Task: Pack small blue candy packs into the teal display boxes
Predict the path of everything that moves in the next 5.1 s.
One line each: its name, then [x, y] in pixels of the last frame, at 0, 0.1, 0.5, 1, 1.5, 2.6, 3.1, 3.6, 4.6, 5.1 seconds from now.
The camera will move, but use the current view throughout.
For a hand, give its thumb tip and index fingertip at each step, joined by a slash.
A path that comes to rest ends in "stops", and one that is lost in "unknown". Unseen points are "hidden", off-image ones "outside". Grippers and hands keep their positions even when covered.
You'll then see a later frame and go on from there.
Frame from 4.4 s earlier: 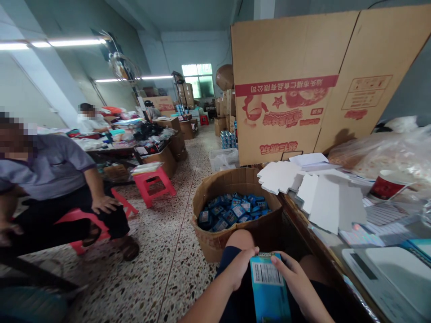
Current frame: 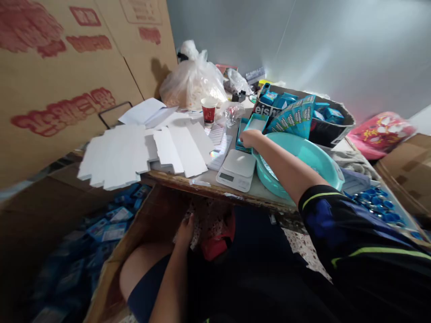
right hand: [248, 146]/[243, 142] [248, 145]/[244, 142] [247, 144]/[244, 140] [245, 143]/[240, 141] [241, 143]/[240, 138] [238, 142]/[238, 136] [240, 139]/[238, 136] [240, 140]/[239, 136] [244, 137]/[239, 137] [241, 136]/[237, 134]

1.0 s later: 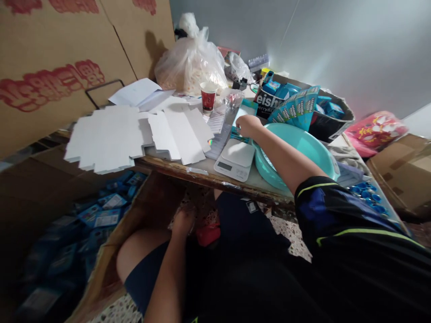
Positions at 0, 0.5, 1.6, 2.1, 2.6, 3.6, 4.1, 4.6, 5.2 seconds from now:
teal display box: [244, 119] [249, 116] [253, 115] [253, 117] [249, 116] stops
right hand: [242, 133]/[237, 130] [239, 133]/[238, 127] [235, 131]/[235, 126] [237, 128]/[235, 126] [237, 130]/[236, 125] [241, 126]/[236, 126] [239, 126]/[234, 123] [238, 132]/[236, 131] [233, 139]/[237, 137]

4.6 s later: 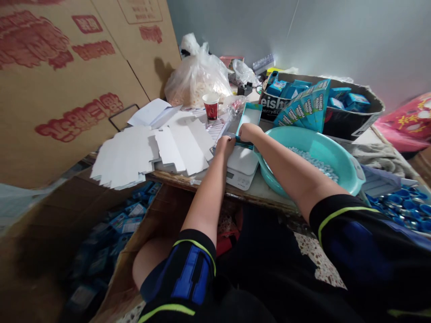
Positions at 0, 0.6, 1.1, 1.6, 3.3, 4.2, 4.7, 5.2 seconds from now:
teal display box: [249, 122] [249, 122] [265, 113] [261, 181] stops
teal display box with white inside: [184, 146] [184, 146] [184, 146] [184, 151] hidden [167, 296] [169, 290] [166, 290]
left hand: [234, 140]/[234, 146] [236, 139]/[239, 132] [226, 142]/[229, 137] [201, 174]/[195, 170] [160, 292]/[131, 282] outside/[95, 290] [74, 315]/[109, 277] [59, 306]/[76, 275]
right hand: [242, 139]/[241, 138] [237, 146]/[242, 144] [231, 136]/[235, 133] [214, 165]/[209, 155] unknown

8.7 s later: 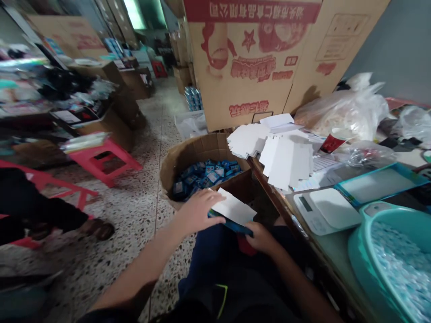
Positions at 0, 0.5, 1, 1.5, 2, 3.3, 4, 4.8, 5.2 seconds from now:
teal display box with white inside: [232, 212] [213, 215] [212, 210] [209, 209] [207, 214] [214, 205] [220, 220] [221, 218] [207, 204]
left hand: [224, 221]/[224, 207] [209, 231]/[204, 224] [210, 226]/[213, 226] [221, 232]/[216, 226] [218, 231]/[205, 227] unknown
right hand: [246, 234]/[241, 235] [218, 229]/[208, 215] [225, 225]/[219, 220] [226, 227]/[228, 227] [226, 228]/[229, 228] [220, 221]/[220, 200] [216, 234]/[213, 233] [215, 231]/[210, 223] [232, 210]/[243, 190]

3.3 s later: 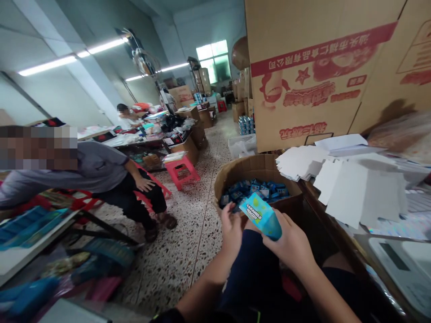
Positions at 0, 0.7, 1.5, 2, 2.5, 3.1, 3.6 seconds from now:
teal display box with white inside: [261, 216] [265, 236] [265, 236] [253, 216] [262, 240] [279, 250] [276, 262]
right hand: [265, 234]/[267, 213] [258, 249]/[255, 248] [258, 247]/[254, 236] [279, 226]/[292, 209] [266, 225]/[269, 206] [289, 233]/[295, 210] [289, 256]/[283, 250]

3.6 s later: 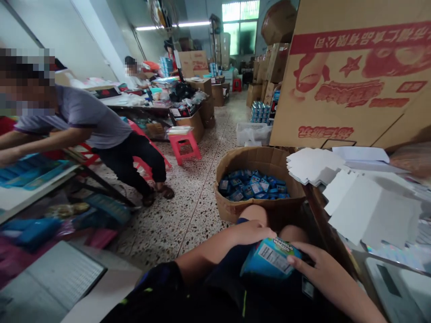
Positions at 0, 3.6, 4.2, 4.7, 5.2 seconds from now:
teal display box with white inside: [271, 259] outside outside outside outside
left hand: [277, 239]/[266, 245] outside outside outside outside
right hand: [287, 258]/[280, 249] outside outside outside outside

